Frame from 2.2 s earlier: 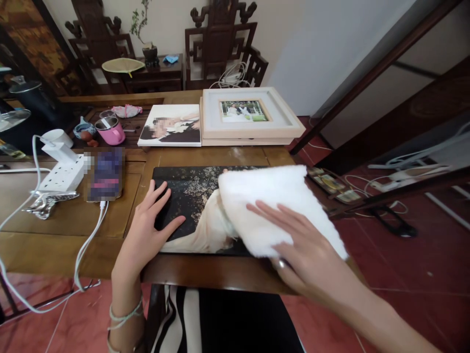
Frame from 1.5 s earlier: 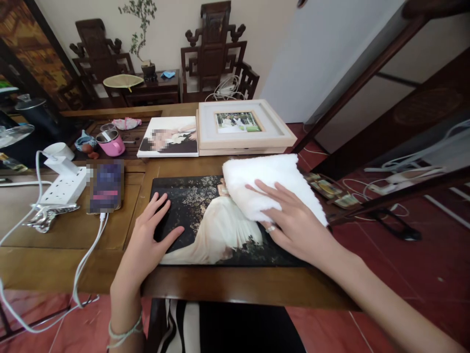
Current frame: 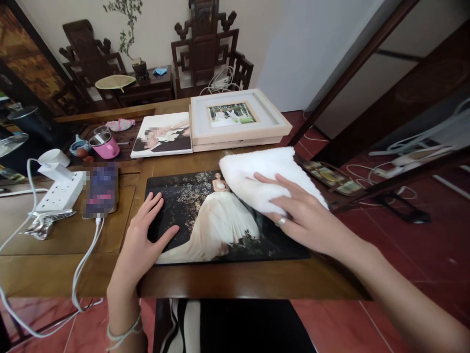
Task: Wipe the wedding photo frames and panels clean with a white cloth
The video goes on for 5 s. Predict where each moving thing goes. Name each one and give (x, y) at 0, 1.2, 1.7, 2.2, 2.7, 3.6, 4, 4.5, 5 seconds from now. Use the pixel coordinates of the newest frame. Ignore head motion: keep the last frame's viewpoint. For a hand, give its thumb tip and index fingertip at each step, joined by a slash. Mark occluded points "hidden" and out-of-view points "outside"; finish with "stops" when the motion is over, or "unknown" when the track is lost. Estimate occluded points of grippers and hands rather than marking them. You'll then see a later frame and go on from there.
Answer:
white cloth: (270, 181) (283, 224) (263, 197) (256, 178) (267, 221) (272, 220) (254, 168) (252, 181) (247, 195)
dark wedding photo panel: (220, 216) (218, 214) (211, 199) (213, 194) stops
left hand: (177, 226)/(167, 198) (179, 231)/(167, 199) (175, 217)/(164, 194) (176, 212)/(169, 191) (178, 219)/(167, 191) (175, 216)/(168, 192) (174, 215)/(167, 193) (173, 195)/(168, 176) (172, 195)/(167, 175)
right hand: (267, 210)/(260, 217) (285, 268)/(288, 290) (264, 236)/(269, 254) (256, 203)/(249, 209) (271, 261)/(278, 284) (274, 263)/(280, 286) (249, 190)/(240, 192) (258, 213)/(250, 221) (250, 233)/(249, 246)

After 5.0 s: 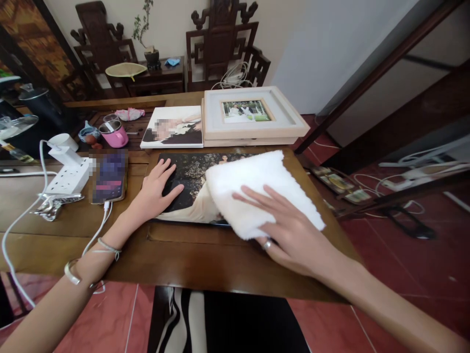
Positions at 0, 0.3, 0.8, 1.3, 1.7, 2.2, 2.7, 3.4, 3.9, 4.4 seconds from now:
white cloth: (261, 192) (262, 175) (274, 203) (276, 166) (278, 200) (273, 169) (279, 192) (274, 191) (270, 170) (272, 178)
right hand: (260, 230)/(258, 242) (260, 204)/(251, 210) (272, 240)/(271, 257) (262, 185)/(253, 183) (277, 236)/(279, 253) (265, 195)/(256, 198) (279, 227)/(277, 240) (276, 229)/(273, 240) (263, 200)/(252, 203) (274, 211)/(267, 218)

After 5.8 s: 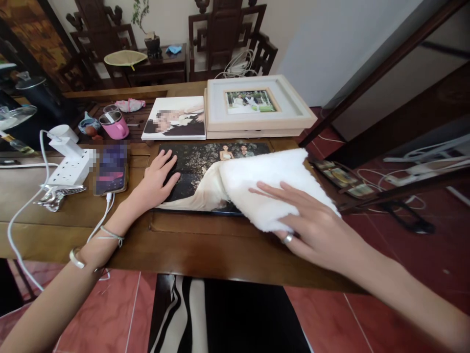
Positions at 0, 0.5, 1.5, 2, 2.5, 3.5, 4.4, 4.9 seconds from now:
white cloth: (273, 188) (269, 155) (236, 186) (255, 152) (253, 178) (230, 152) (237, 155) (225, 184)
dark wedding photo panel: (222, 178) (228, 178) (227, 177) (228, 183) (229, 175) hidden (235, 182) (231, 174)
right hand: (277, 226)/(277, 236) (257, 177)/(247, 177) (231, 224)/(222, 227) (241, 174)/(233, 170) (249, 214)/(243, 222) (218, 180)/(207, 173) (217, 178)/(208, 171) (236, 218)/(215, 220)

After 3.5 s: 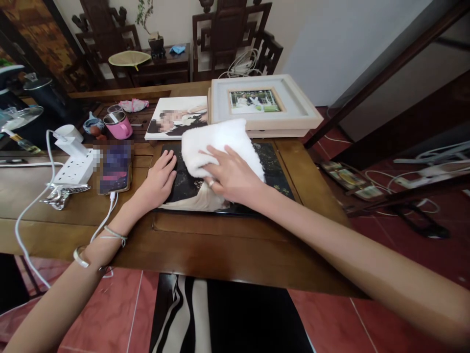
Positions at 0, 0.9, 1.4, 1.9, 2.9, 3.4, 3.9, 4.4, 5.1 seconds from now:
white cloth: (220, 149) (227, 152) (211, 180) (226, 176) (254, 170) (256, 154) (253, 164) (259, 165) (254, 151)
dark wedding photo panel: hidden (226, 179) (219, 170) (224, 176) (217, 174) (216, 181) (211, 177) (210, 176) (212, 183)
right hand: (208, 177)/(197, 170) (207, 174)/(199, 168) (220, 213)/(200, 215) unknown

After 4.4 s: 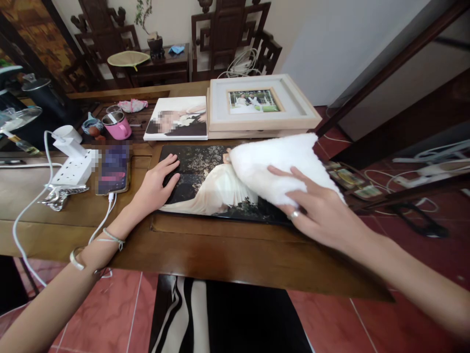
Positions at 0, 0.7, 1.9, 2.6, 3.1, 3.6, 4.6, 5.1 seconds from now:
white cloth: (281, 171) (273, 156) (284, 159) (274, 167) (276, 169) (271, 167) (264, 162) (262, 193)
dark wedding photo panel: (225, 181) (228, 188) (233, 187) (228, 179) (231, 180) (231, 182) (234, 178) (235, 176)
left hand: (180, 177)/(182, 164) (183, 182)/(186, 169) (191, 181)/(193, 169) (185, 173)/(187, 161) stops
right hand: (282, 202)/(282, 211) (275, 183)/(284, 194) (272, 177)/(269, 182) (271, 207)/(266, 215) (268, 201)/(262, 207) (264, 196)/(256, 199) (256, 189)/(247, 189) (259, 230)/(256, 241)

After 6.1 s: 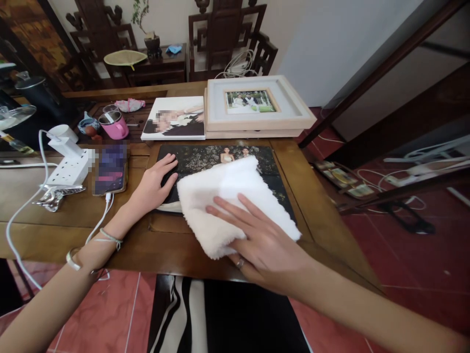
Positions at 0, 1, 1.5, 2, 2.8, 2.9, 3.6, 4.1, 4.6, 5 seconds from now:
white cloth: (231, 203) (227, 195) (231, 166) (238, 182) (226, 191) (232, 176) (223, 163) (255, 198) (253, 161) (259, 189)
dark wedding photo panel: (222, 180) (225, 183) (227, 195) (224, 190) (224, 191) (226, 193) (223, 197) (213, 184) (217, 201) (212, 187)
left hand: (178, 175)/(181, 163) (179, 178)/(184, 165) (184, 188)/(186, 174) (177, 181)/(183, 167) (177, 180)/(182, 167) (181, 185)/(187, 173) (180, 194)/(184, 180) (172, 182)/(178, 171) (173, 198)/(178, 184) (168, 183)/(174, 172)
right hand: (232, 243)/(224, 250) (225, 236)/(214, 237) (218, 191)/(209, 185) (232, 214)/(220, 213) (229, 226)/(212, 225) (225, 204)/(211, 204) (215, 176)/(211, 180) (257, 233)/(255, 246) (249, 184)/(251, 191) (255, 223)/(251, 231)

